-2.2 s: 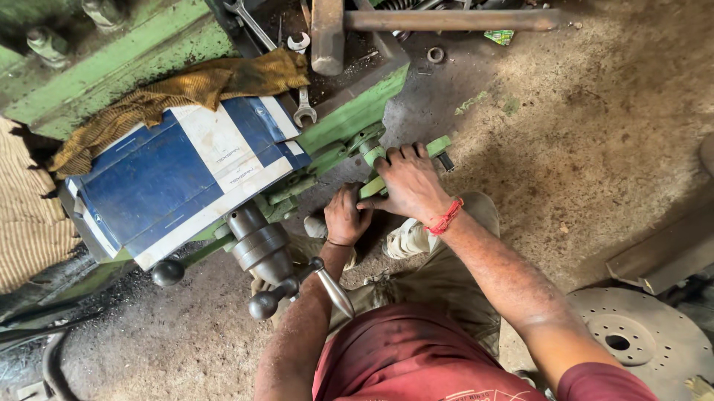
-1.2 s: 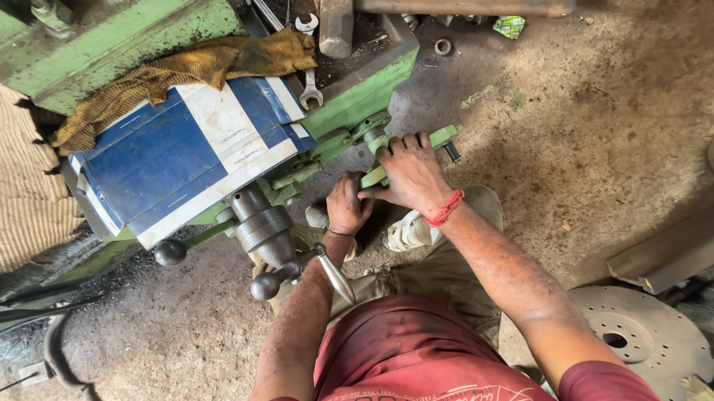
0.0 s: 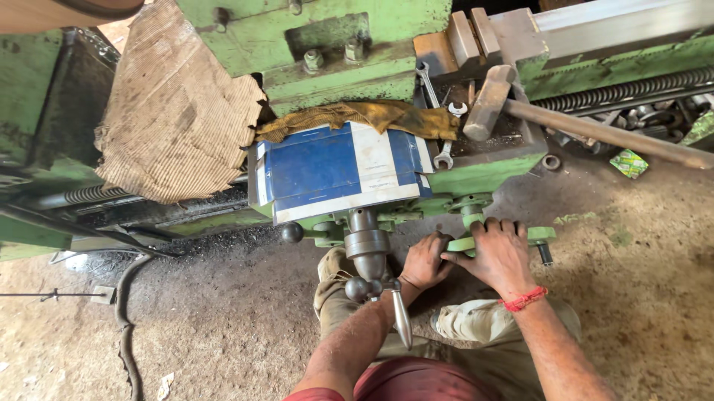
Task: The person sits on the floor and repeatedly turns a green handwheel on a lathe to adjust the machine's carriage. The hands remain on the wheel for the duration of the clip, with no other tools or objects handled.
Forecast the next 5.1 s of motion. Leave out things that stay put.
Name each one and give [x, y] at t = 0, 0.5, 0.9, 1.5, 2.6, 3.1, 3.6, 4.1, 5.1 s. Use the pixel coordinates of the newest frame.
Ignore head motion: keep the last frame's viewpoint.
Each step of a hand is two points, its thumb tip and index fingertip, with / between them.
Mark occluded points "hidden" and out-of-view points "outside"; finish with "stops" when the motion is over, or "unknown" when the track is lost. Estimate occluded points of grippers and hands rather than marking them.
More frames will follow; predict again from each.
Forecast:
green lathe handwheel: [500, 239] [501, 240] [499, 242] [493, 245] [491, 246] [482, 246] [485, 244] [486, 244] [498, 241]
left hand: [451, 261]/[447, 237] [452, 261]/[448, 236] [450, 263]/[445, 239] [440, 264]/[438, 241] [439, 266]/[435, 240] [430, 264]/[429, 243] [435, 258]/[429, 244] [439, 258]/[432, 243] [460, 263]/[451, 235]
right hand: [446, 258]/[475, 229] [447, 258]/[474, 230] [444, 260]/[474, 233] [439, 265]/[470, 237] [436, 265]/[465, 235] [430, 266]/[461, 237] [456, 263]/[482, 233] [451, 262]/[479, 235] [447, 263]/[478, 235]

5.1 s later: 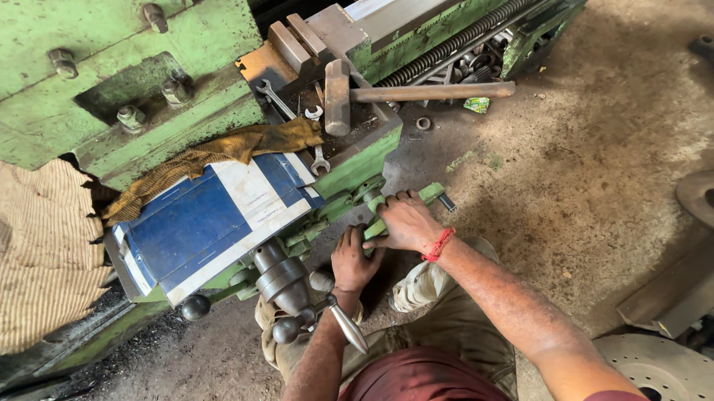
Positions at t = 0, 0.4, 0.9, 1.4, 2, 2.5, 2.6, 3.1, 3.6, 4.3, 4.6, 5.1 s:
left hand: [382, 245]/[363, 225] [377, 244]/[364, 228] [378, 243]/[362, 232] [374, 246]/[359, 233] [368, 247]/[353, 234] [366, 247]/[352, 235] [366, 247]/[351, 235] [364, 246]/[350, 235] [367, 247]/[353, 234] [373, 243]/[357, 232] stops
right hand: [369, 252]/[386, 214] [369, 252]/[384, 215] [379, 240]/[390, 208] [377, 247]/[393, 215] [373, 251]/[387, 215] stops

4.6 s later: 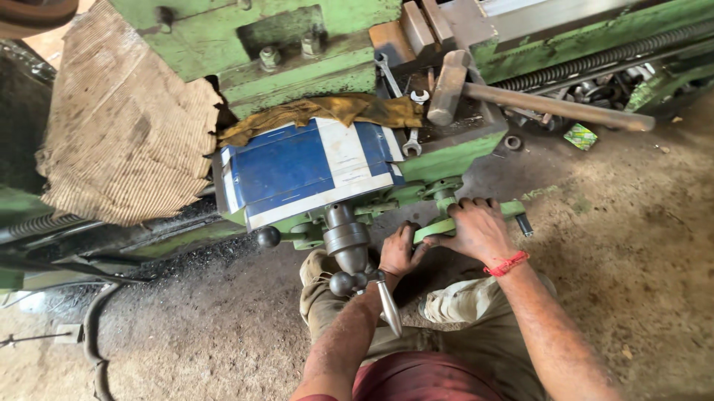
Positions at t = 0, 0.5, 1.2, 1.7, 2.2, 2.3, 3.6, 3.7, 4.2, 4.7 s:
left hand: [430, 242]/[419, 226] [427, 243]/[416, 228] [422, 244]/[413, 229] [420, 245]/[412, 229] [419, 245]/[409, 229] [418, 245]/[409, 228] [418, 246]/[404, 226] [412, 255]/[394, 229] [382, 256]/[365, 259] [394, 241]/[390, 234]
right hand: [430, 246]/[453, 217] [428, 247]/[449, 213] [424, 250]/[448, 221] [422, 250]/[446, 221] [420, 250]/[446, 222] [419, 250]/[444, 221] [417, 250]/[439, 221] [415, 250]/[440, 223] [412, 253]/[438, 228] [417, 253]/[438, 230]

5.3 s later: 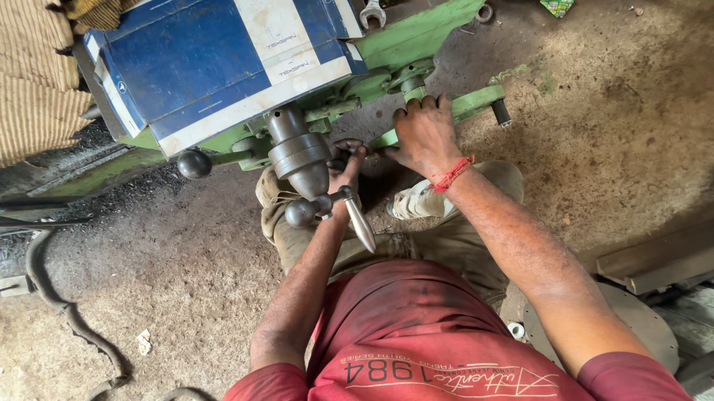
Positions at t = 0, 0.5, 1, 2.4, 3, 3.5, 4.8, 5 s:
green lathe handwheel: [434, 120] [439, 119] [440, 119] [447, 110] [449, 104] [446, 108] [418, 118] [416, 119]
left hand: [361, 151]/[358, 145] [387, 164]/[373, 132] [386, 155]/[377, 128] [409, 132]/[398, 117] [406, 132]/[396, 112] [398, 135]/[393, 116] [370, 135]/[357, 126] [366, 135]/[354, 125]
right hand: [390, 154]/[408, 124] [383, 159]/[406, 124] [385, 156]/[399, 124] [412, 141]/[440, 102] [409, 134]/[436, 94] [404, 137]/[434, 95] [378, 154]/[411, 112] [378, 154]/[408, 116]

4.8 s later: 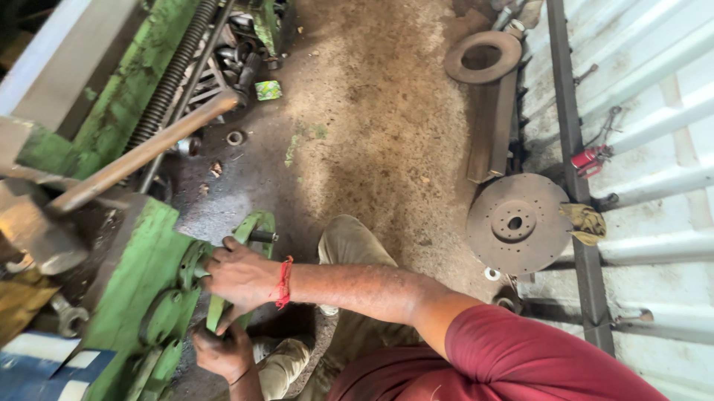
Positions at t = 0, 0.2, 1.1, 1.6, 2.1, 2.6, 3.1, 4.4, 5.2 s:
green lathe handwheel: [238, 271] [238, 272] [237, 272] [237, 272] [237, 270] [237, 269] [235, 273] [238, 272] [243, 255]
left hand: [225, 314]/[207, 322] [222, 318]/[204, 324] [221, 318]/[206, 329] [221, 320]/[204, 327] [221, 318]/[203, 325] [220, 318]/[203, 324] [218, 323]/[199, 327] [221, 323]/[205, 324] [243, 299]/[221, 303]
right hand: [227, 337]/[220, 282] [228, 336]/[220, 287] [227, 340]/[220, 287] [227, 338]/[214, 289] [227, 336]/[217, 287] [226, 336]/[219, 286] [224, 341]/[219, 292] [225, 339]/[221, 294] [232, 321]/[222, 274]

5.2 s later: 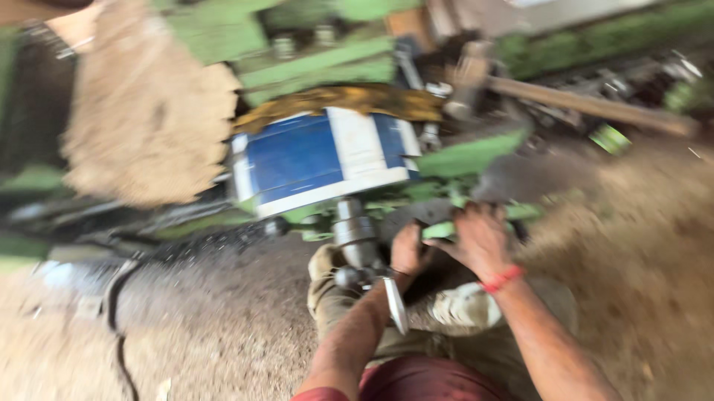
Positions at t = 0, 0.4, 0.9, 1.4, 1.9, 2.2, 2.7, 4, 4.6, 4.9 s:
left hand: [435, 241]/[426, 227] [442, 239]/[430, 219] [441, 240]/[432, 220] [440, 243]/[431, 227] [433, 249]/[426, 229] [443, 244]/[438, 224] [458, 231]/[450, 210] [428, 238]/[419, 223] [435, 234]/[421, 219] [435, 237]/[424, 226]
right hand: [428, 245]/[458, 216] [433, 240]/[461, 212] [433, 240]/[460, 217] [430, 245]/[455, 221] [428, 248]/[454, 222] [435, 244]/[452, 215] [482, 219]/[492, 192] [446, 242]/[476, 208] stops

